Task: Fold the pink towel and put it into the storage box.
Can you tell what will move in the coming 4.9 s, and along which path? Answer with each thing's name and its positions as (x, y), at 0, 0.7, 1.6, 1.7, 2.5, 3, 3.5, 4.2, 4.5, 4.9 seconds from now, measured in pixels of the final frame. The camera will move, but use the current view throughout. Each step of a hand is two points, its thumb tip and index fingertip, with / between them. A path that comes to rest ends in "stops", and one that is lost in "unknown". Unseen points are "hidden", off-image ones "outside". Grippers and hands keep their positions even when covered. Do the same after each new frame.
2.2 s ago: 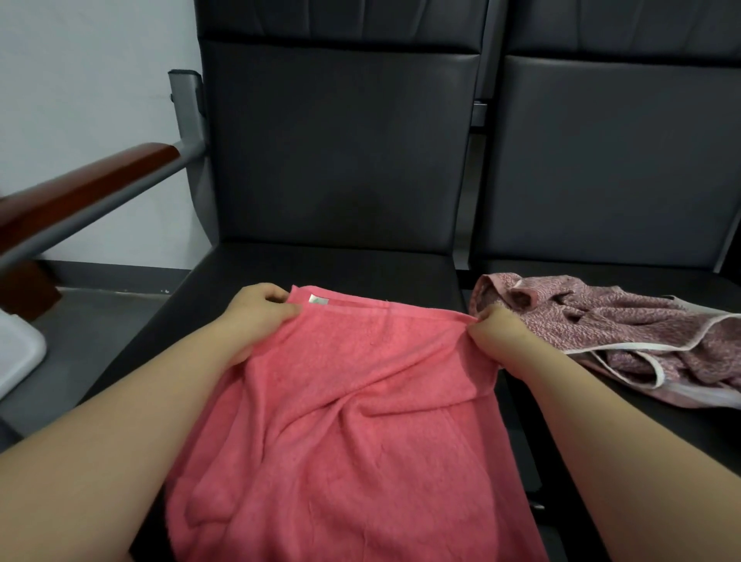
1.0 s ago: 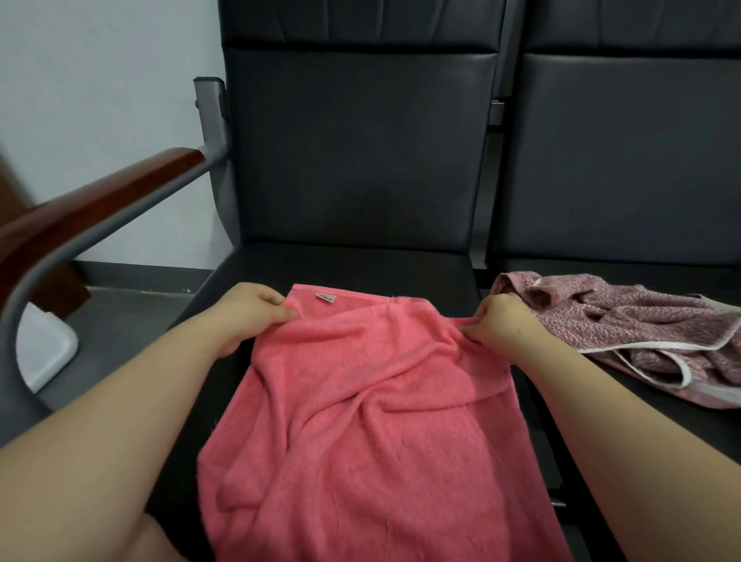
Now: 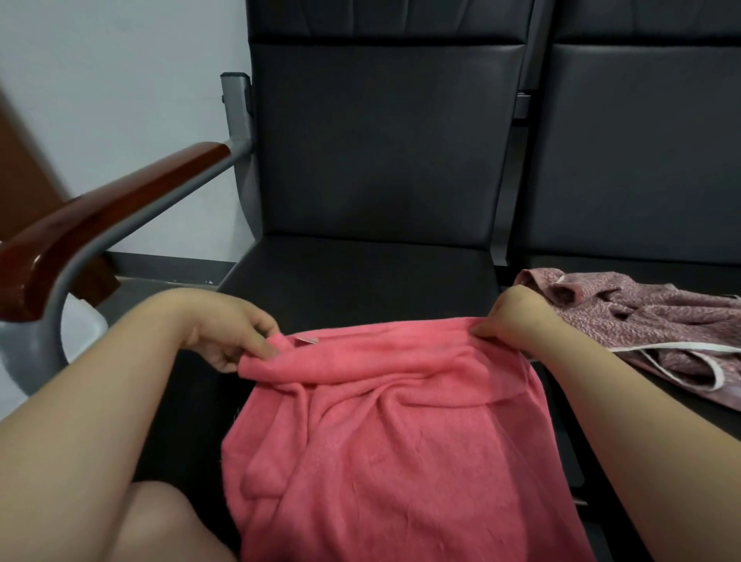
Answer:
pink towel: (399, 440) (401, 441) (398, 441) (399, 442) (396, 329) (427, 164) (413, 384) (423, 447) (426, 448) (429, 431)
left hand: (273, 363)/(280, 357) (290, 309)/(299, 299) (283, 341)/(287, 336) (292, 335)/(285, 336) (230, 168)/(226, 151) outside (261, 173)/(268, 171) (435, 223)/(435, 241) (425, 208)/(443, 236) (418, 209)/(409, 222)
right hand: (475, 327)/(500, 332) (474, 327)/(502, 331) (477, 295)/(495, 307) (484, 288)/(502, 299) (565, 156)/(582, 134) outside (593, 172)/(606, 175) (429, 239)/(422, 230) (416, 244)/(418, 225) (443, 199)/(430, 188)

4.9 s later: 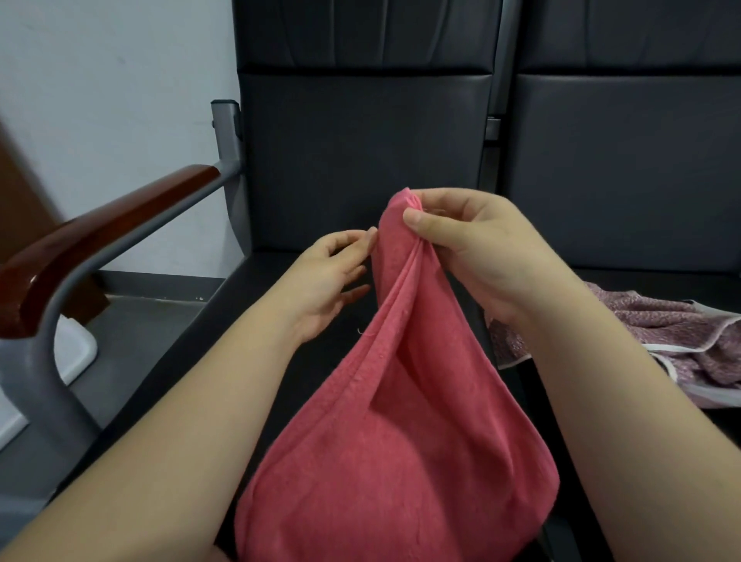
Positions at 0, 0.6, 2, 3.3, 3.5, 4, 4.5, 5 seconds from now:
pink towel: (399, 429) (419, 323) (400, 174) (380, 399) (380, 395) (380, 398) (379, 402) (367, 407)
left hand: (388, 226)/(383, 238) (335, 181)/(342, 176) (322, 159)/(321, 146) (332, 328)/(326, 329) (333, 334)/(316, 324) (327, 354)/(334, 341) (332, 360)/(355, 339) (313, 373)/(336, 351)
right hand: (407, 218)/(397, 209) (488, 154)/(475, 137) (497, 141)/(495, 99) (440, 346)/(436, 344) (432, 344)/(435, 345) (409, 323)/(412, 316) (407, 369)/(406, 337) (392, 363)/(391, 359)

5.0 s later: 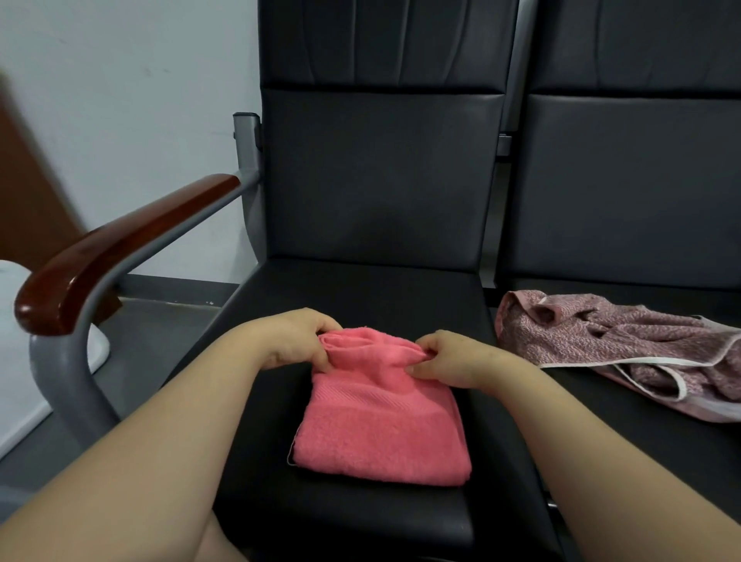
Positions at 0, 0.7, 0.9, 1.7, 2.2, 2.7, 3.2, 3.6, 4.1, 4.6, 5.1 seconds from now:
pink towel: (382, 411) (359, 436) (373, 437) (380, 437) (375, 422) (375, 416) (377, 406) (370, 409) (383, 393) (384, 395) (372, 358)
left hand: (330, 377)/(353, 356) (358, 387)/(386, 369) (371, 382)/(378, 385) (387, 375)/(392, 374) (386, 351)/(399, 340) (391, 343)/(403, 332) (323, 331)/(347, 318) (314, 381)/(351, 354) (327, 317)/(313, 322) (354, 377)/(340, 360) (329, 304)/(327, 309)
right hand: (406, 369)/(405, 366) (376, 444)/(372, 409) (398, 406)/(396, 393) (428, 384)/(420, 391) (390, 373)/(384, 375) (401, 347)/(390, 347) (443, 332)/(429, 303) (401, 415)/(371, 389) (433, 334)/(448, 348) (403, 361)/(422, 353) (412, 317)/(415, 332)

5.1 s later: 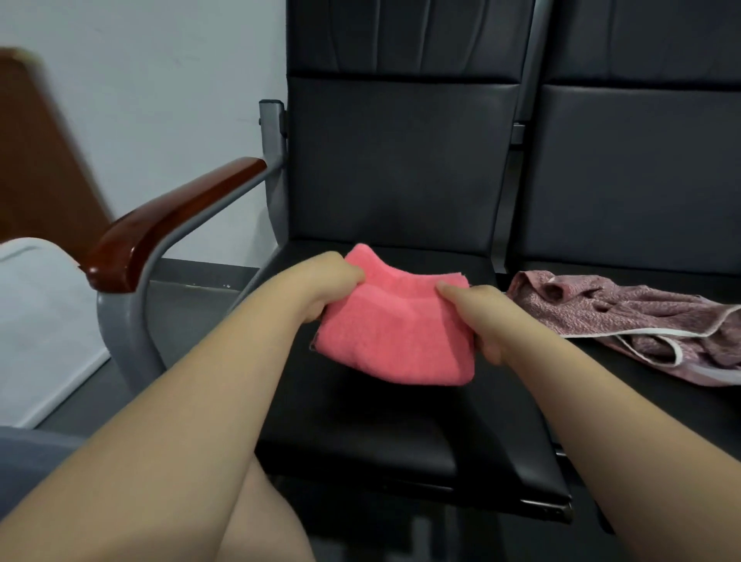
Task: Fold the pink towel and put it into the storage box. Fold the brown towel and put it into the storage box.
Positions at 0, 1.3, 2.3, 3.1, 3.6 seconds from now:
pink towel: (397, 322) outside outside hidden hidden
brown speckled towel with white trim: (628, 317) (628, 317) (628, 317) (628, 317) (690, 324)
left hand: (360, 272)/(356, 278) outside outside (393, 248)/(393, 239) (599, 333)/(590, 294)
right hand: (434, 285)/(435, 301) outside outside (400, 269)/(396, 262) (634, 331)/(640, 300)

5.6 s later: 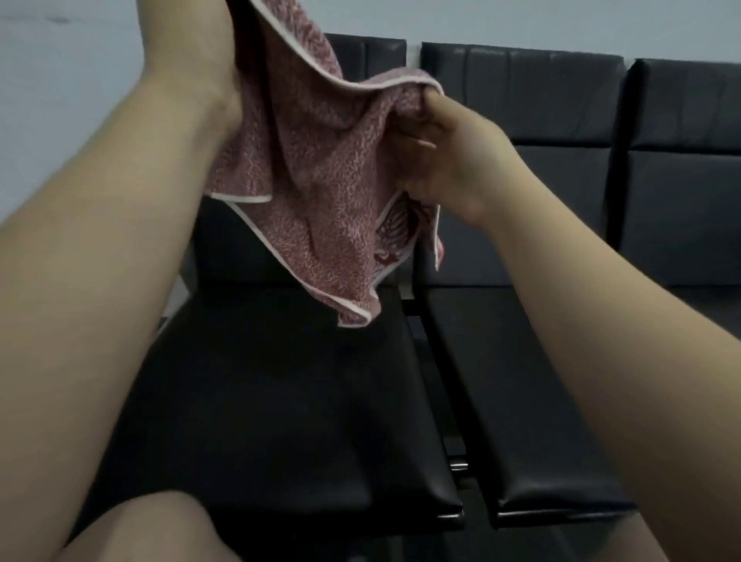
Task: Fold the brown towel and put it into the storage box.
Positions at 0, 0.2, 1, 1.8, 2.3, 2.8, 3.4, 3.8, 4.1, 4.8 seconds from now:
brown speckled towel with white trim: (324, 168) (287, 243) (332, 345) (330, 337) (344, 316) (343, 270) (335, 354) (320, 211) (315, 335) (330, 465)
left hand: outside (269, 76)/(266, 89) (297, 334)/(261, 314) (280, 322)/(286, 323) (261, 288)/(263, 288) (193, 185)/(200, 213) (217, 212)/(217, 225) (189, 172)/(190, 171) (233, 385)/(237, 373) (225, 393)/(206, 388)
right hand: (421, 103)/(399, 113) (396, 248)/(392, 256) (370, 317)/(384, 318) (397, 301)/(385, 303) (415, 276)/(419, 290) (489, 183)/(485, 222) (435, 219)/(437, 211) (448, 184)/(446, 178) (391, 356)/(388, 339) (404, 373)/(422, 385)

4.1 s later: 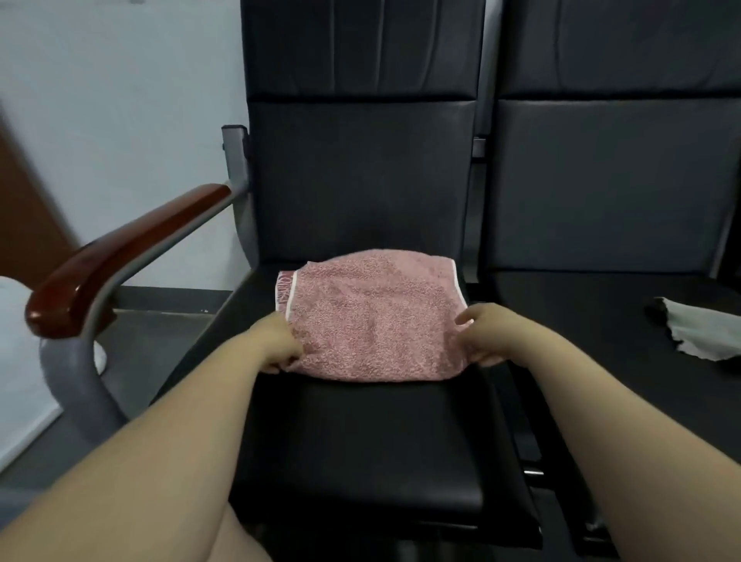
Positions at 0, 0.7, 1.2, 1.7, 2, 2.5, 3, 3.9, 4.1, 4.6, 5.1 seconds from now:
brown speckled towel with white trim: (376, 316) (392, 454) (392, 443) (391, 425) (391, 446) (395, 443) (391, 443) (400, 294) (420, 224) (418, 221) (426, 299)
left hand: (292, 361)/(296, 350) (284, 369)/(266, 363) (316, 337)/(292, 334) (311, 306)/(313, 304) (237, 381)/(252, 384) (278, 345)/(277, 347) (279, 353)/(271, 349) (252, 187)/(253, 161) (252, 135)/(254, 118) (227, 81)/(222, 81) (316, 175)/(325, 173)
right hand: (457, 344)/(453, 325) (472, 364)/(494, 379) (459, 340)/(480, 345) (452, 313)/(456, 308) (476, 354)/(460, 353) (436, 338)/(444, 337) (433, 343)/(453, 334) (520, 178)/(527, 162) (573, 134)/(581, 123) (612, 85)/(594, 92) (553, 151)/(544, 173)

